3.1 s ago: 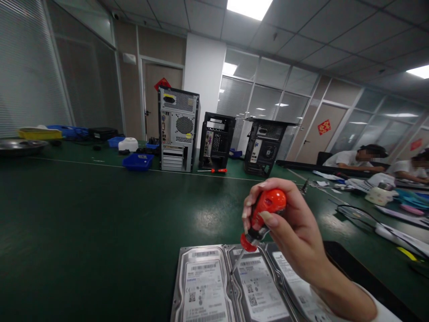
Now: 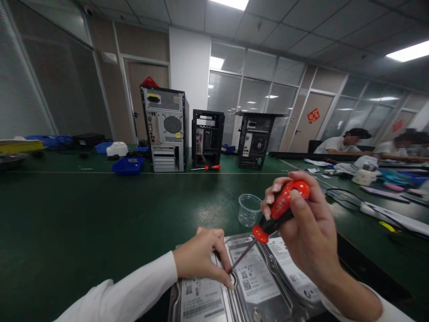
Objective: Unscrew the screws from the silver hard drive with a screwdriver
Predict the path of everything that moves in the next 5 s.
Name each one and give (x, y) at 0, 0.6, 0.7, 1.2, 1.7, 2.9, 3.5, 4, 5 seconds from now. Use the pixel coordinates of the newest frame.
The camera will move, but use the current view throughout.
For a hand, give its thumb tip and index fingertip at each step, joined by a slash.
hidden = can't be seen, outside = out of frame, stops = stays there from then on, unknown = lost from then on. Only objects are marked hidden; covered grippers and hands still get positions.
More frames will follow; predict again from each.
red and black screwdriver: (271, 224) (264, 222) (265, 222) (267, 221) (267, 221) (258, 223) (257, 221) (259, 220) (259, 219)
left hand: (250, 298)/(233, 276) (254, 290)/(232, 276) (253, 289)/(232, 276) (253, 290)/(232, 275) (254, 289)/(233, 276) (251, 285)/(233, 277) (252, 282)/(234, 276) stops
right hand: (289, 193)/(289, 181) (275, 193)/(274, 177) (275, 192)/(274, 176) (279, 191)/(277, 175) (278, 191)/(276, 174) (260, 198)/(259, 175) (261, 196)/(259, 175) (262, 191)/(262, 171) (259, 193)/(259, 173)

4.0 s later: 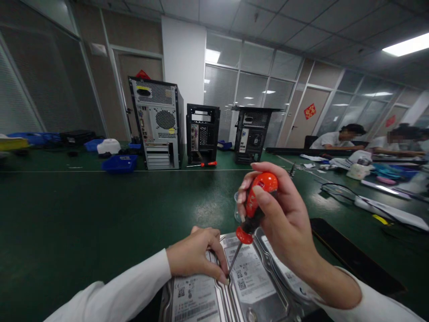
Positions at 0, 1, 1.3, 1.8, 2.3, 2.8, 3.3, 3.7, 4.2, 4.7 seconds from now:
left hand: (245, 282)/(229, 275) (246, 285)/(229, 276) (240, 281)/(228, 274) (240, 284)/(228, 275) (237, 282)/(228, 274) (240, 284)/(227, 276) (243, 283)/(229, 271) (240, 283)/(229, 270) (235, 278)/(228, 269) (240, 279)/(227, 278)

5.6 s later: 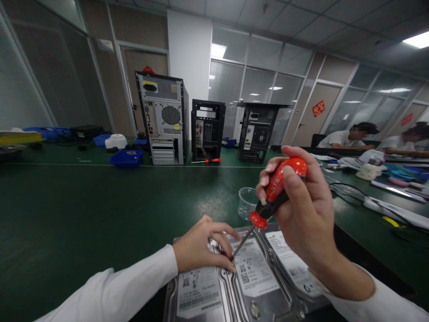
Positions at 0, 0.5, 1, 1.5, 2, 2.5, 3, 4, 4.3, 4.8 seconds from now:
red and black screwdriver: (268, 207) (262, 212) (261, 213) (261, 214) (262, 215) (262, 213) (258, 219) (260, 227) (260, 228) (261, 230)
left hand: (246, 273)/(239, 244) (251, 282)/(236, 259) (236, 286)/(237, 253) (244, 278)/(231, 250) (245, 282)/(239, 248) (230, 281)/(229, 268) (232, 279)/(231, 269) (231, 275)/(231, 267) stops
right hand: (282, 172)/(283, 153) (269, 181)/(269, 159) (267, 181)/(267, 158) (257, 185)/(260, 160) (254, 188)/(257, 160) (257, 184)/(260, 159) (255, 192)/(256, 165) (265, 205)/(269, 173) (267, 211)/(269, 175) (263, 220)/(265, 179)

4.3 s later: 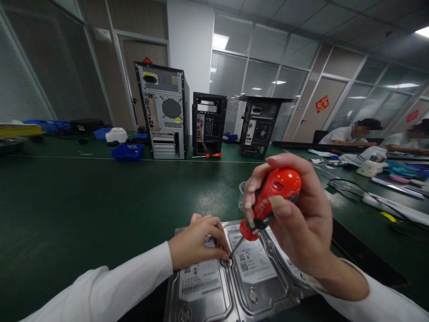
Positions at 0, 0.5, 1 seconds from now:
right hand: (267, 200)/(270, 165) (263, 208)/(266, 168) (267, 200)/(270, 167)

